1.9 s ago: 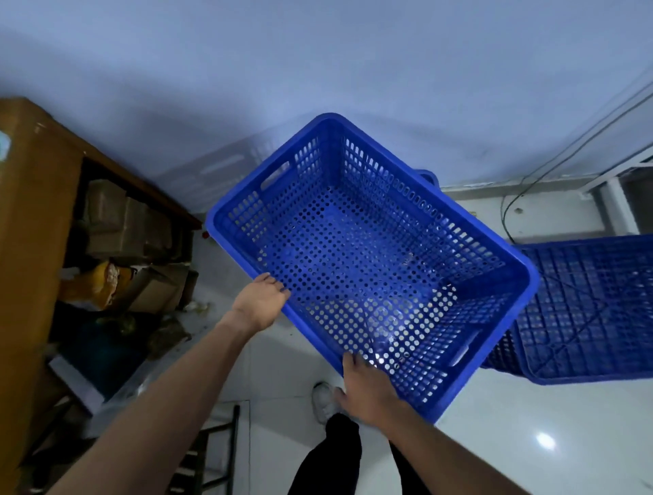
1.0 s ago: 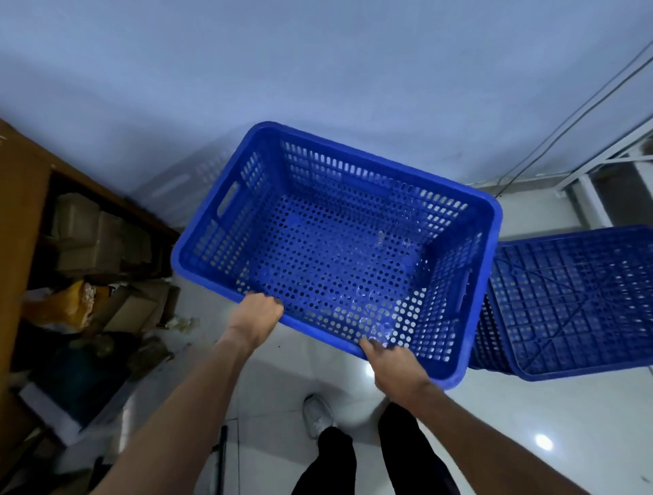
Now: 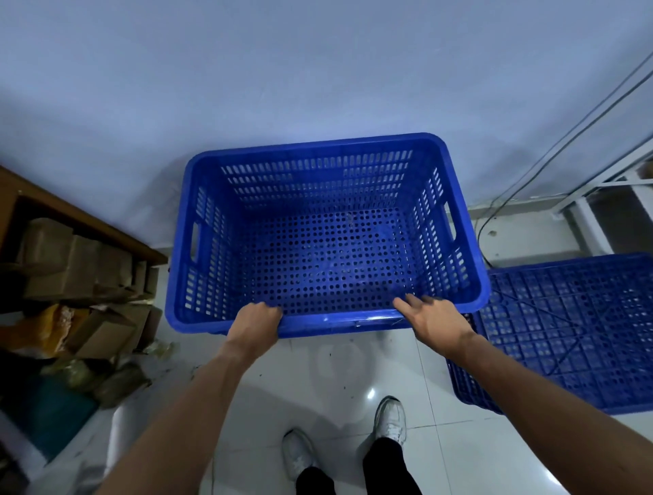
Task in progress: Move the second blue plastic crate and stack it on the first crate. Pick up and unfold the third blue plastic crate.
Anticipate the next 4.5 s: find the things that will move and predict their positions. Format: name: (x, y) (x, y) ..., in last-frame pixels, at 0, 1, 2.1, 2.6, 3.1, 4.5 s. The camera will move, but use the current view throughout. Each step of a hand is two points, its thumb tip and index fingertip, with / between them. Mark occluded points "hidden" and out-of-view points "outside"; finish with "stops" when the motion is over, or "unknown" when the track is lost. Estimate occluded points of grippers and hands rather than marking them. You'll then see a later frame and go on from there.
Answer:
blue perforated plastic crate: (326, 240) (311, 237) (319, 234) (318, 216) stops
left hand: (267, 322)/(270, 324) (259, 311)/(262, 312) (264, 324)/(263, 302) (277, 359)/(264, 324) (357, 406)/(345, 372) outside
right hand: (422, 315)/(401, 301) (407, 300)/(392, 291) (414, 307)/(396, 291) (426, 351)/(423, 315) outside/(502, 468) outside

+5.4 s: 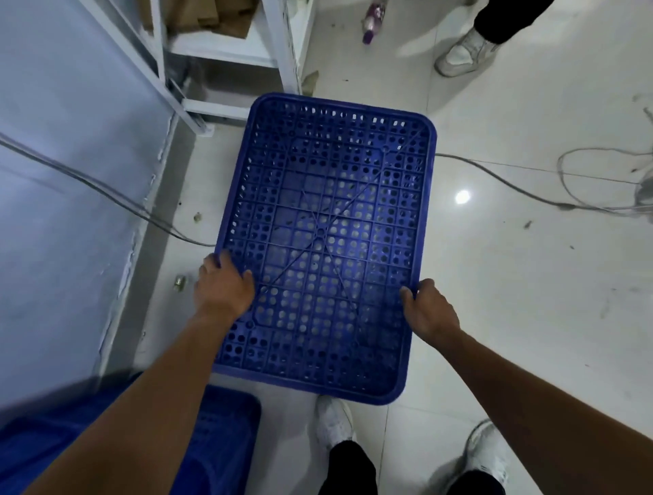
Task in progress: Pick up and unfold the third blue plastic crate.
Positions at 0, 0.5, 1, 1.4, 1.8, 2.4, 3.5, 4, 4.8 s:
blue perforated plastic crate: (323, 243) (323, 246) (402, 267) (478, 299) (504, 302) (549, 307) (556, 311) (472, 293) (477, 290)
left hand: (247, 271)/(223, 255) (245, 270)/(232, 267) (332, 287)/(314, 284) (411, 321)/(387, 314) (442, 329)/(417, 323) (482, 335)/(446, 317) (618, 367)/(583, 342) (410, 305)/(382, 299) (414, 308)/(401, 319)
right hand: (406, 287)/(418, 294) (420, 272)/(422, 276) (512, 299)/(515, 304) (603, 327)/(602, 332) (634, 337)/(631, 339) outside (606, 319)/(600, 331) (580, 332)/(609, 328) (601, 327)/(576, 355)

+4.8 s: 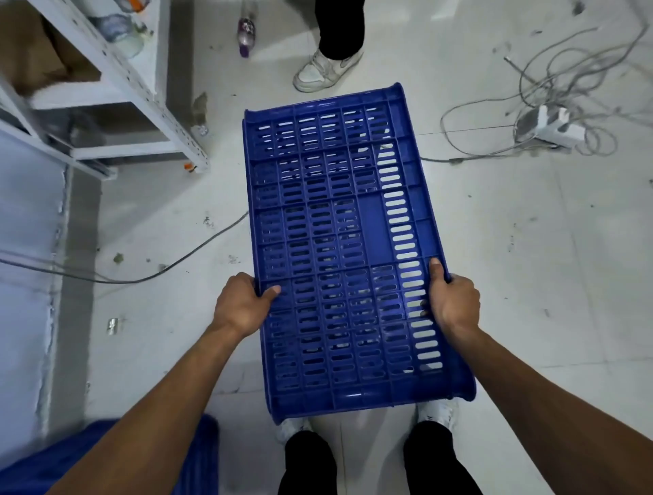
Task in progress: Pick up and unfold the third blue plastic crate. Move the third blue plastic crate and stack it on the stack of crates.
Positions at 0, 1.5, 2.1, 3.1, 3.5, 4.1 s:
blue perforated plastic crate: (347, 255) (355, 254) (319, 277) (315, 273) (331, 286) (378, 321)
left hand: (279, 286)/(270, 298) (338, 248)/(324, 278) (249, 318)/(246, 326) (235, 307)/(219, 307) (243, 309)/(227, 308) (198, 346)/(171, 361)
right hand: (438, 258)/(432, 289) (321, 303)/(334, 290) (377, 291)/(391, 281) (401, 243)/(405, 231) (423, 250)/(428, 241) (551, 223)/(547, 219)

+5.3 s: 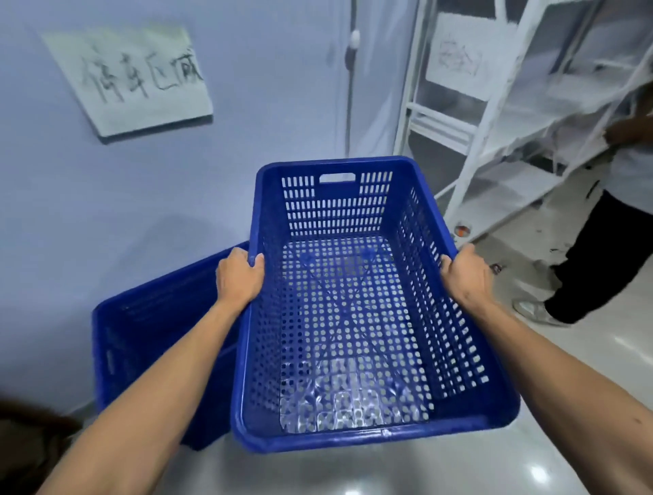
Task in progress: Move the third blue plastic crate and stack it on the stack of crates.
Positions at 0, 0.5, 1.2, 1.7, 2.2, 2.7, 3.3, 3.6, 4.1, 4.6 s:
blue perforated plastic crate: (357, 311) (249, 328) (216, 331) (221, 311) (215, 310) (177, 334) (173, 332) (170, 332) (150, 315) (152, 280)
left hand: (259, 255)/(248, 271) (114, 317)/(109, 343) (78, 387)/(81, 407) (98, 369)/(110, 361) (90, 378)/(95, 359) (55, 378)/(62, 374) (80, 381)/(77, 379) (79, 378)/(76, 378) (103, 367)/(94, 372) (128, 341)/(122, 345)
right hand: (449, 258)/(462, 262) (319, 237)/(328, 241) (237, 235)/(247, 238) (226, 229)/(229, 226) (209, 249)/(214, 237) (106, 406)/(155, 375) (183, 409)/(174, 398) (181, 404)/(170, 393) (210, 341)/(198, 332) (227, 288)/(209, 283)

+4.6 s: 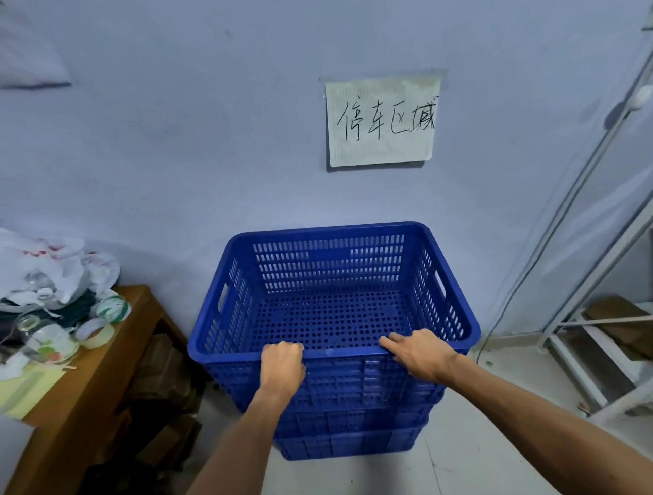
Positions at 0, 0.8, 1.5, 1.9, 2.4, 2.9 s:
blue perforated plastic crate: (335, 311) (346, 299) stops
left hand: (299, 361)/(294, 362) (312, 343)/(307, 344) (295, 343)/(289, 335) (292, 348)/(285, 339) (291, 355)/(286, 339) (302, 365)/(286, 335)
right hand: (401, 349)/(383, 335) (406, 332)/(398, 319) (397, 340)/(398, 323) (394, 340)/(401, 330) (382, 339)/(399, 330) (386, 333)/(399, 328)

